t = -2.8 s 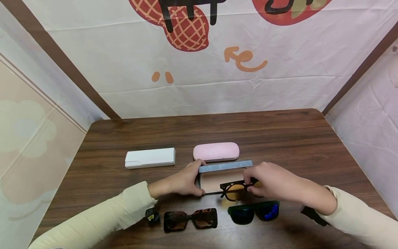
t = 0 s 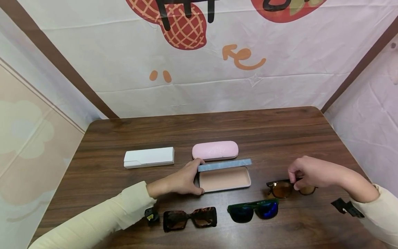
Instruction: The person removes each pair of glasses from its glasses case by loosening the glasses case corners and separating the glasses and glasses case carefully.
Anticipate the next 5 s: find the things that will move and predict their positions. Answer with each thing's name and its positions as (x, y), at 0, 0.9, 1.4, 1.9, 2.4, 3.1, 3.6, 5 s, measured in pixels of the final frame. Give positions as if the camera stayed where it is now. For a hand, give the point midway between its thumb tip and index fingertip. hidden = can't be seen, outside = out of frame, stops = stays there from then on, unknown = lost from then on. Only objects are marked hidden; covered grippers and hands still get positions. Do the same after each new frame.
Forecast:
amber-lens round glasses: (292, 187) (304, 195) (306, 197) stops
right hand: (285, 187) (298, 194) (304, 195) (305, 196) (304, 195) (302, 194) (297, 194) unknown

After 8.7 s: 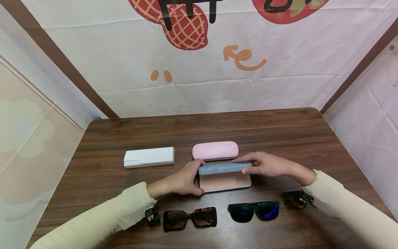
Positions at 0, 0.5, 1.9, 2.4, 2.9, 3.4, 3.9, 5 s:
blue glasses case: (225, 177) (225, 177) (225, 179) (225, 179) (225, 179) (226, 179) (226, 179) (235, 175)
left hand: (198, 178) (198, 178) (197, 181) (199, 182) (199, 182) (200, 182) (200, 182) (208, 178)
right hand: (229, 166) (229, 167) (230, 177) (230, 176) (230, 176) (230, 176) (231, 176) (240, 172)

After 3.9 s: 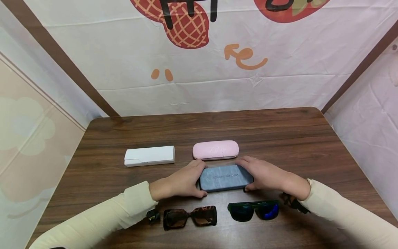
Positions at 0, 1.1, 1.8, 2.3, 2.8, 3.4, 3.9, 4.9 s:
blue glasses case: (226, 178) (235, 174) (248, 166) (257, 159) (265, 152) (272, 146) (274, 146) (277, 146)
left hand: (200, 181) (208, 177) (220, 170) (229, 164) (237, 155) (244, 153) (249, 151) (253, 151)
right hand: (231, 175) (240, 171) (253, 163) (262, 157) (269, 149) (276, 144) (279, 143) (283, 144)

